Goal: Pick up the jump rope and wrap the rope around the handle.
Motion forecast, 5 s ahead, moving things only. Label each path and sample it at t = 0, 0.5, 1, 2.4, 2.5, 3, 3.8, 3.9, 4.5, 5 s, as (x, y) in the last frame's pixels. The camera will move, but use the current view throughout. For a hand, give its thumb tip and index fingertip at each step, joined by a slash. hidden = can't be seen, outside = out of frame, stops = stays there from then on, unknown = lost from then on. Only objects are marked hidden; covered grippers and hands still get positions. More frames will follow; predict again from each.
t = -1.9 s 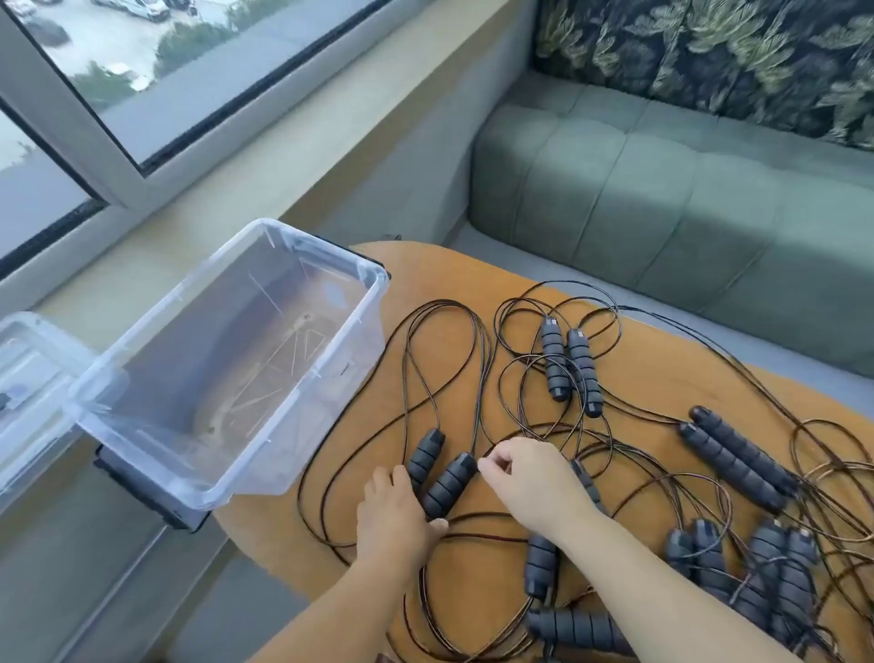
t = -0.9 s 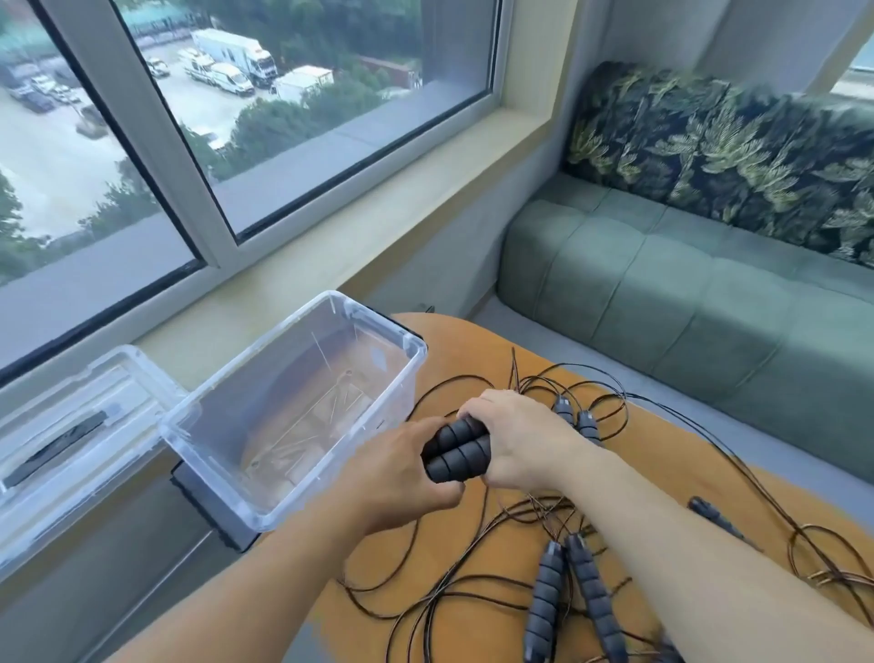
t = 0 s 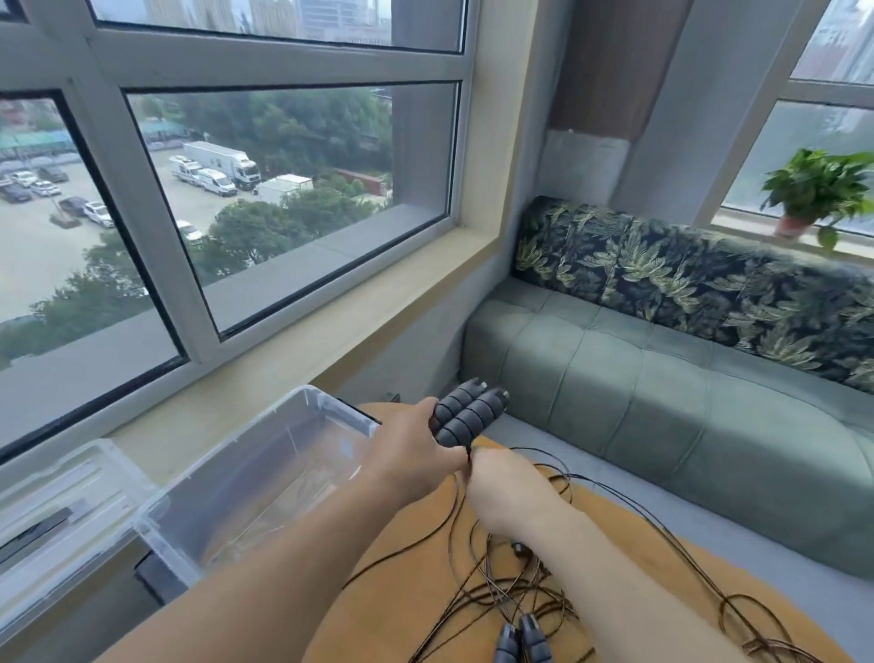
black jump rope with foam handles: (455, 424) (505, 473) (519, 451) (506, 436) (509, 432) (521, 360) (496, 405) (500, 414) (492, 329) (484, 360)
left hand: (462, 451)/(442, 439) (510, 501)/(516, 458) (503, 485)/(532, 447) (489, 457)/(499, 419) (493, 464)/(506, 402) (525, 392)/(528, 344) (471, 412)/(490, 389) (474, 430)/(490, 407) (513, 360)/(509, 326) (485, 373)/(508, 336)
right hand: (468, 466)/(471, 479) (506, 493)/(519, 467) (520, 416)/(534, 420) (492, 413)/(503, 394) (488, 406)/(503, 387) (504, 370)/(501, 370) (498, 385)/(520, 374) (497, 379)/(520, 372) (505, 358)/(487, 377) (512, 374)/(521, 391)

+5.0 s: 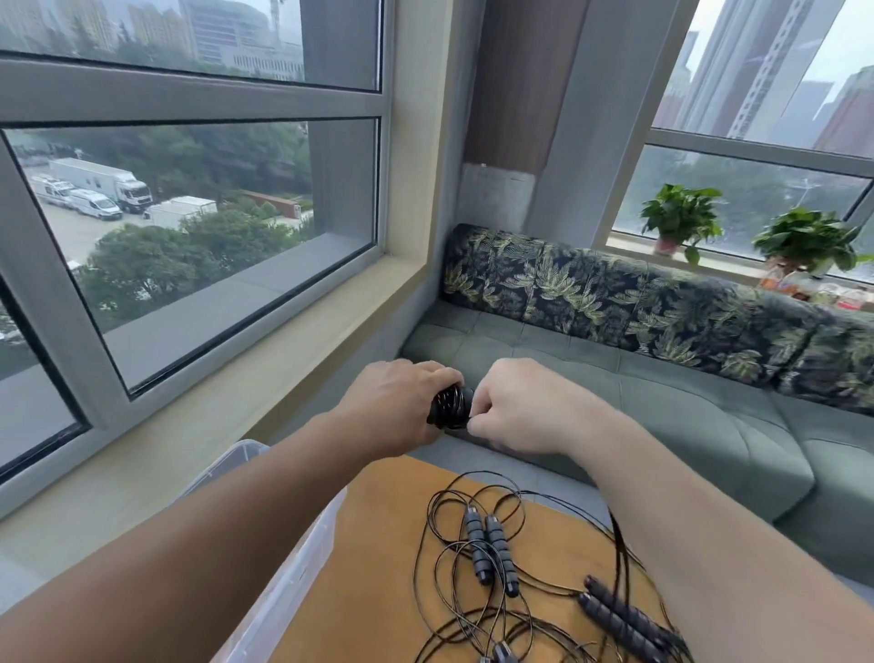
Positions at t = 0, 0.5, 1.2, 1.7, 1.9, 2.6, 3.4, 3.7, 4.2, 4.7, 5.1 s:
black jump rope with foam handles: (449, 406) (475, 411) (453, 426) (473, 589) (484, 628) (489, 566) (510, 611) (501, 591) (472, 528) (484, 557) (489, 590)
left hand: (450, 417)/(468, 379) (492, 446)/(496, 408) (464, 443)/(463, 411) (480, 608)/(500, 556) outside/(504, 624) (518, 585)/(520, 549) (538, 658)/(528, 579) (529, 605)/(530, 581) (498, 527)/(489, 495) (504, 585)/(495, 531) (515, 621)/(507, 558)
right hand: (480, 420)/(490, 435) (485, 383)/(491, 388) (461, 457)/(460, 478) (485, 589)/(496, 582) (491, 603)/(498, 596) (513, 558)/(490, 575) (523, 607)/(536, 588) (512, 554)/(517, 556) (494, 544)/(486, 573) (520, 583)/(525, 585) (512, 581)/(518, 572)

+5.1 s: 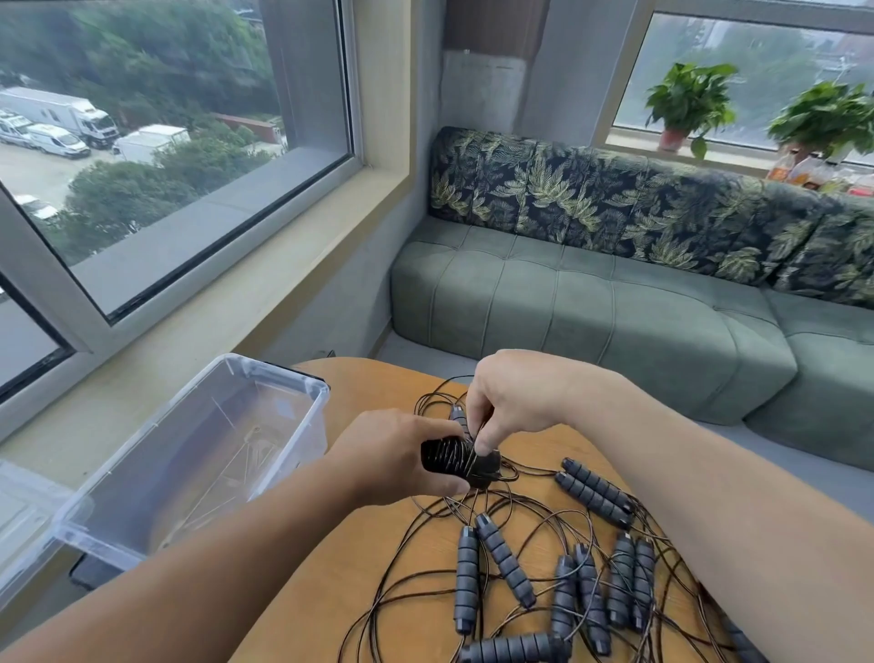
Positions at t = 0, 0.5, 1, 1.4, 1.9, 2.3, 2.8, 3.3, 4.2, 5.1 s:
black jump rope with foam handles: (449, 458) (434, 470) (449, 480) (443, 466) (435, 438) (437, 442) (435, 437) (429, 432) (421, 429) (425, 414)
left hand: (473, 480)/(470, 433) (446, 496)/(445, 457) (475, 487)/(470, 458) (469, 450)/(486, 422) (461, 442)/(455, 413) (462, 474)/(455, 423) (462, 464)/(453, 417) (456, 446)/(447, 410) (447, 419)/(435, 404) (451, 417)/(429, 394)
right hand: (469, 448)/(476, 440) (439, 428)/(453, 422) (467, 445)/(469, 454) (456, 443)/(462, 452) (482, 451)/(461, 418) (484, 382)/(474, 388) (474, 393)/(464, 386) (455, 392)/(451, 385) (457, 397)/(454, 397) (456, 408)/(471, 389)

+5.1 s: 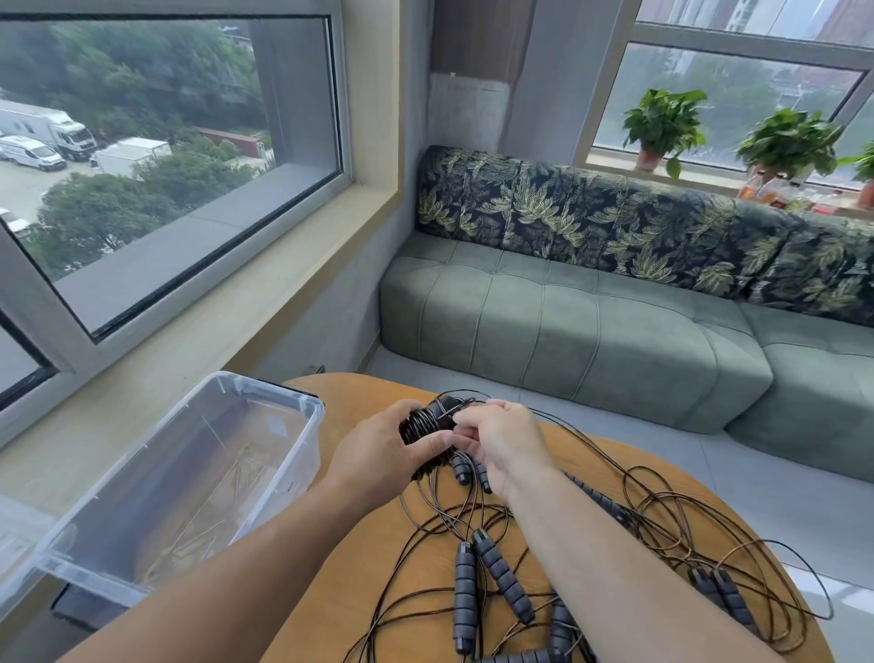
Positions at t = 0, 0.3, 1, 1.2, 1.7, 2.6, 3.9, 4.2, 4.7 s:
black jump rope with foam handles: (426, 431) (424, 439) (418, 449) (421, 447) (424, 445) (436, 459) (448, 454) (444, 459) (393, 518)
left hand: (454, 433)/(430, 410) (444, 435)/(421, 404) (428, 407)/(418, 408) (430, 407)/(421, 409) (432, 409)/(424, 407) (455, 437)/(443, 423) (462, 422)/(452, 419) (456, 448)/(455, 433) (387, 495)/(385, 487)
right hand: (457, 424)/(471, 405) (459, 441)/(455, 423) (495, 437)/(485, 420) (487, 437)/(474, 409) (474, 393)/(464, 421) (498, 334)/(484, 346) (515, 361)/(497, 385) (478, 407)/(466, 433) (414, 484)/(408, 496)

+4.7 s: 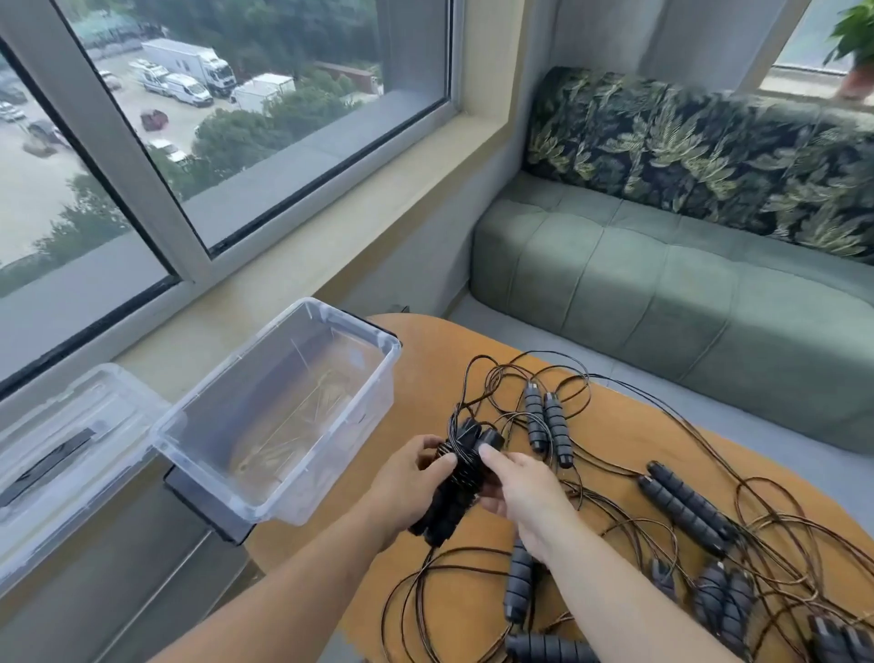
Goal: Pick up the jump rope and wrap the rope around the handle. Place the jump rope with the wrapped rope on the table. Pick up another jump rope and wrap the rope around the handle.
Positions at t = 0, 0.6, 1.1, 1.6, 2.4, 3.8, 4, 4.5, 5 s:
black jump rope with foam handles: (455, 478) (373, 484) (365, 475) (364, 474) (374, 515) stops
black jump rope with foam handles: (522, 574) (522, 574) (522, 574) (522, 574) (522, 574) (544, 483) (556, 469) (576, 461) (556, 446)
left hand: (451, 452)/(451, 442) (358, 495)/(363, 475) (354, 488)/(361, 471) (351, 491)/(355, 464) (492, 524)/(494, 529) (596, 485)/(537, 475) (603, 497)/(568, 478) (594, 489)/(572, 451) (562, 458)/(560, 463)
right hand: (482, 446)/(474, 457) (390, 488)/(388, 494) (384, 481)/(386, 496) (387, 480)/(383, 496) (551, 518)/(544, 515) (554, 505)/(546, 497) (561, 502)/(548, 494) (675, 439)/(660, 425) (659, 418)/(600, 445)

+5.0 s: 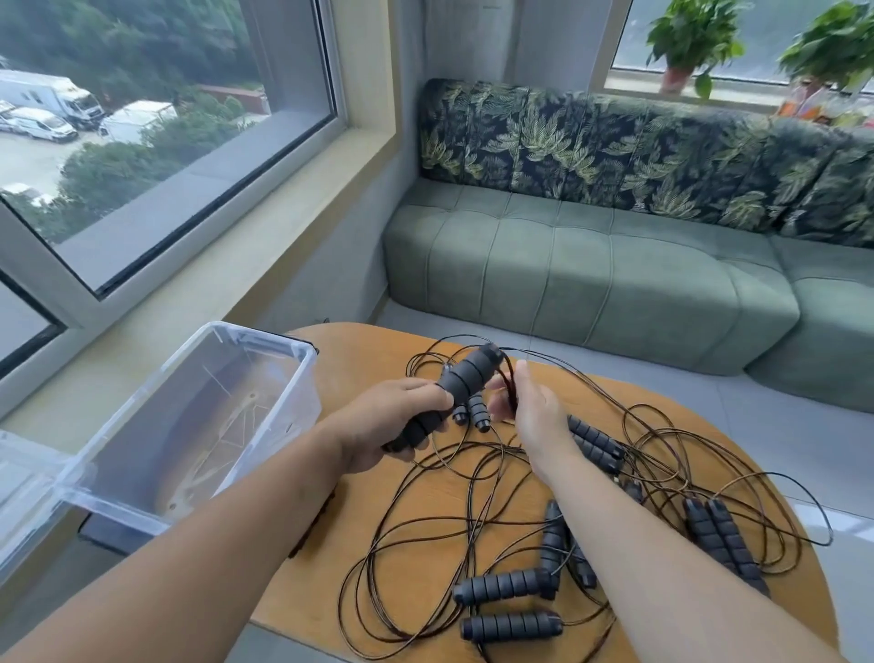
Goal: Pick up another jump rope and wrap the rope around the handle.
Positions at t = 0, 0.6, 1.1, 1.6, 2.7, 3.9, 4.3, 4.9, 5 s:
black jump rope with foam handles: (444, 396) (437, 380) (475, 398) (468, 345) (457, 400) (451, 360) (459, 368) (466, 363) (467, 355)
left hand: (449, 404)/(450, 409) (441, 408)/(456, 371) (493, 426)/(477, 367) (485, 352)/(455, 330) (450, 411)/(457, 372) (456, 374)/(460, 341) (464, 394)/(446, 372) (478, 381)/(458, 370) (476, 373)/(460, 354)
right hand: (523, 359)/(485, 391) (453, 385)/(472, 407) (459, 385)/(476, 368) (435, 375)/(451, 373) (440, 383)/(456, 372) (472, 367)/(486, 375) (460, 357)/(471, 346) (455, 342)/(466, 339) (458, 327)/(466, 338)

